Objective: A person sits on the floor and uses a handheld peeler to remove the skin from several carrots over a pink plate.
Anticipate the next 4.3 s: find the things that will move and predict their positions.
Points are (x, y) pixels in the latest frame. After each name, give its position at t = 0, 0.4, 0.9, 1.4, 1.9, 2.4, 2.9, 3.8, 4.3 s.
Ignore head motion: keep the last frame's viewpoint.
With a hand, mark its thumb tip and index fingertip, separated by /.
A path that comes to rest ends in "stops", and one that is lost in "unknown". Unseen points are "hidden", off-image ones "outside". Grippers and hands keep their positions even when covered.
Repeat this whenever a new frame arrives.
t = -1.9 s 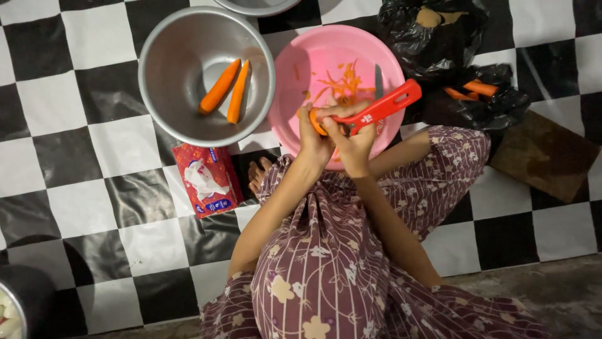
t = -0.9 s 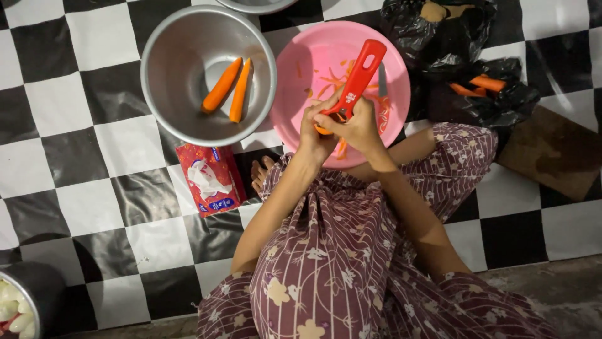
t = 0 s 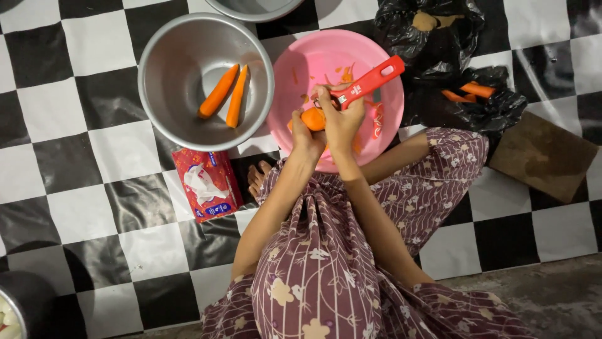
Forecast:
red-handled peeler: (362, 87) (394, 69) (369, 117) (411, 73) (371, 108) (366, 85) (396, 49) (374, 114) (383, 46)
thick carrot: (309, 121) (315, 120) (313, 125) (318, 124) (311, 114) (321, 116) (334, 114) (320, 112) (344, 129)
left hand: (299, 109)/(312, 111) (306, 103)/(311, 99) (303, 106)/(313, 112) (309, 102)/(314, 108) (294, 97)/(316, 102) (302, 101)/(310, 104) (321, 100)/(336, 94) (306, 98)/(311, 99) (334, 111)/(347, 112)
right hand: (315, 87)/(329, 90) (362, 70)/(371, 71) (313, 118)/(333, 112) (369, 66)/(382, 72) (322, 124)/(337, 117) (318, 101)/(332, 97) (359, 59)/(372, 56) (326, 124)/(341, 112) (347, 62)/(358, 61)

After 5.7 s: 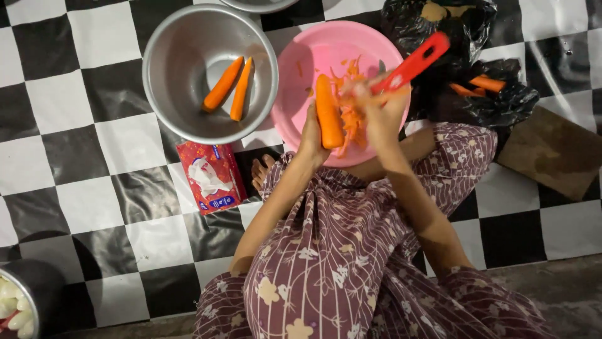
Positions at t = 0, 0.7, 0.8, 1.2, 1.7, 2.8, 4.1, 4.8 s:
red-handled peeler: (401, 75) (391, 62) (379, 49) (392, 92) (386, 80) (394, 60) (387, 52) (380, 117)
thick carrot: (328, 113) (347, 128) (349, 127) (323, 114) (339, 128) (342, 121) (348, 126) (329, 111)
left hand: (309, 98)/(332, 102) (333, 104)/(347, 112) (337, 106)/(341, 106) (304, 97)/(326, 104) (327, 102)/(335, 108) (333, 106)/(346, 103) (332, 108)/(351, 121) (310, 106)/(319, 95)
right hand: (356, 86)/(356, 105) (343, 75)/(353, 74) (345, 66)/(354, 68) (346, 101)/(361, 92) (340, 89)/(354, 85) (352, 70)/(357, 69) (339, 67)/(352, 67) (340, 136)/(345, 125)

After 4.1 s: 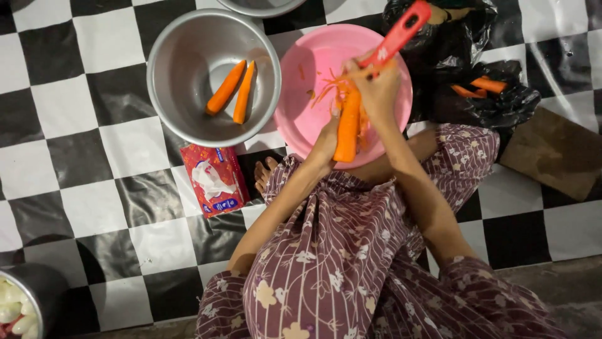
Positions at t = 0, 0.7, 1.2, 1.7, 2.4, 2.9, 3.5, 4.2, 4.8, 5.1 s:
red-handled peeler: (387, 51) (380, 117) (395, 39) (385, 126) (367, 31) (385, 106) (406, 16) (377, 118) (423, 32) (387, 130)
thick carrot: (349, 125) (329, 110) (353, 123) (331, 110) (334, 108) (319, 102) (354, 122) (328, 105) (343, 115) (332, 110)
left hand: (333, 107)/(351, 120) (310, 106)/(319, 94) (333, 105)/(357, 112) (314, 96)/(328, 95) (320, 99)/(343, 100) (303, 99)/(321, 90) (337, 101)/(350, 96) (312, 98)/(333, 99) (327, 104)/(344, 96) (313, 104)/(333, 93)
right hand: (339, 67)/(352, 66) (340, 136)/(345, 125) (360, 58)/(368, 56) (332, 133)/(348, 131) (335, 47)/(344, 40) (338, 119)/(351, 112) (351, 31)/(372, 28) (328, 128)/(343, 125) (373, 45)/(387, 42) (344, 141)/(354, 132)

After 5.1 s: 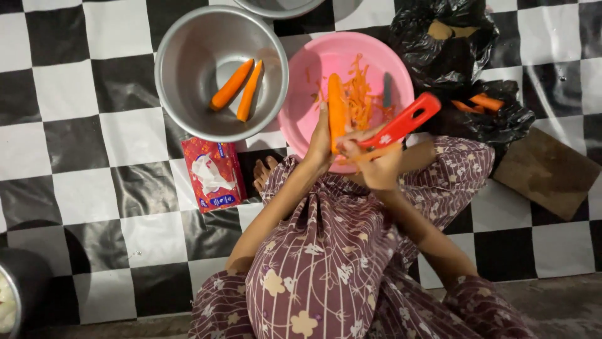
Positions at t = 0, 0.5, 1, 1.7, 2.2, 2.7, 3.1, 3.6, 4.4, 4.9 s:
red-handled peeler: (391, 134) (417, 22) (381, 134) (452, 72) (414, 142) (453, 36) (398, 126) (435, 58) (396, 142) (460, 30)
thick carrot: (337, 112) (360, 135) (337, 114) (345, 120) (354, 133) (349, 120) (331, 104) (358, 123) (347, 106) (363, 140)
left hand: (320, 105)/(338, 95) (346, 120)/(368, 136) (323, 103)/(341, 107) (337, 103)/(349, 100) (343, 108)/(365, 95) (334, 102)/(351, 95) (312, 92)/(317, 81) (351, 103)/(358, 101) (326, 94)/(350, 97) (358, 121)/(372, 103)
right hand: (349, 142)/(359, 133) (381, 31)/(385, 33) (329, 142)/(346, 139) (404, 72)/(409, 76) (348, 130)/(370, 133) (402, 39)/(419, 39) (345, 136)/(365, 134) (365, 60)/(389, 64) (342, 148)/(363, 146) (405, 32)/(424, 31)

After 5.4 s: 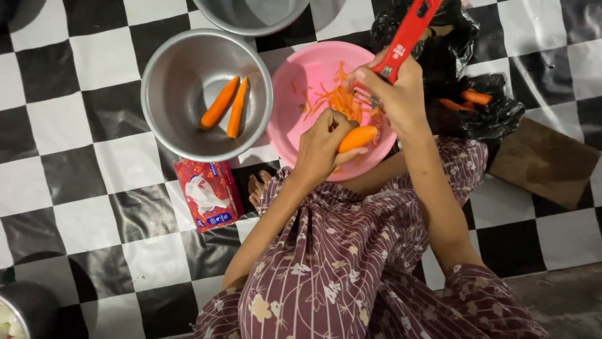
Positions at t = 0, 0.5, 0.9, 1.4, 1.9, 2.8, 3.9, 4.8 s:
red-handled peeler: (399, 52) (406, 93) (406, 115) (420, 123) (494, 63) (562, 74) (365, 137) (378, 111)
thick carrot: (356, 139) (270, 106) (233, 93) (218, 78) stops
slender carrot: hidden hidden hidden hidden (501, 93) (512, 78) (309, 118) (308, 124)
left hand: (366, 148)/(350, 131) (243, 92)/(257, 92) (222, 95)/(228, 99) (267, 109)/(259, 94) (339, 138)/(342, 121) (355, 136)/(360, 117) (299, 107)/(319, 113) (299, 112)/(311, 120)
right hand: (361, 78)/(374, 72) (378, 96)/(388, 95) (381, 116)/(387, 117) (384, 127)/(392, 122) (496, 74)/(506, 69) (514, 89)/(529, 88) (314, 132)/(329, 123) (327, 108)/(346, 110)

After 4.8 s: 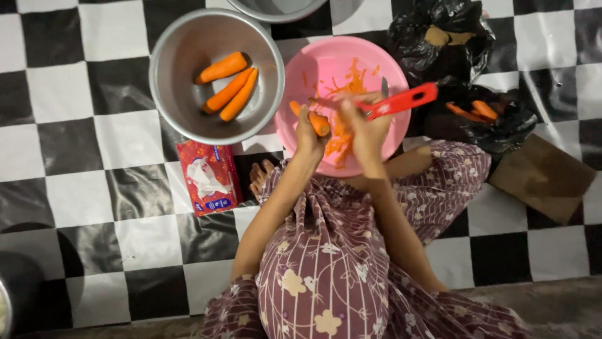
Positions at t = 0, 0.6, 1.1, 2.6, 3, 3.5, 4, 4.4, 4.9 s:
red-handled peeler: (388, 106) (376, 105) (362, 123) (396, 110) (370, 120) (397, 79) (375, 109) (393, 82) (408, 54)
slender carrot: (311, 119) (311, 123) (310, 117) (321, 103) (317, 97) (347, 117) (331, 100) (341, 107) (333, 105)
left hand: (304, 106)/(314, 114) (302, 110)/(315, 119) (306, 102)/(317, 110) (308, 88)/(325, 96) (310, 96)/(316, 95) (333, 105)/(349, 110) (319, 102)/(334, 100) (329, 104)/(339, 111) (321, 101)/(332, 93)
right hand: (338, 100)/(356, 104) (344, 92)/(355, 95) (318, 112)/(330, 115) (358, 105)/(370, 107) (324, 120)/(342, 115) (354, 77)/(367, 80) (333, 121)/(351, 117) (349, 84)/(366, 87) (376, 55)/(385, 57)

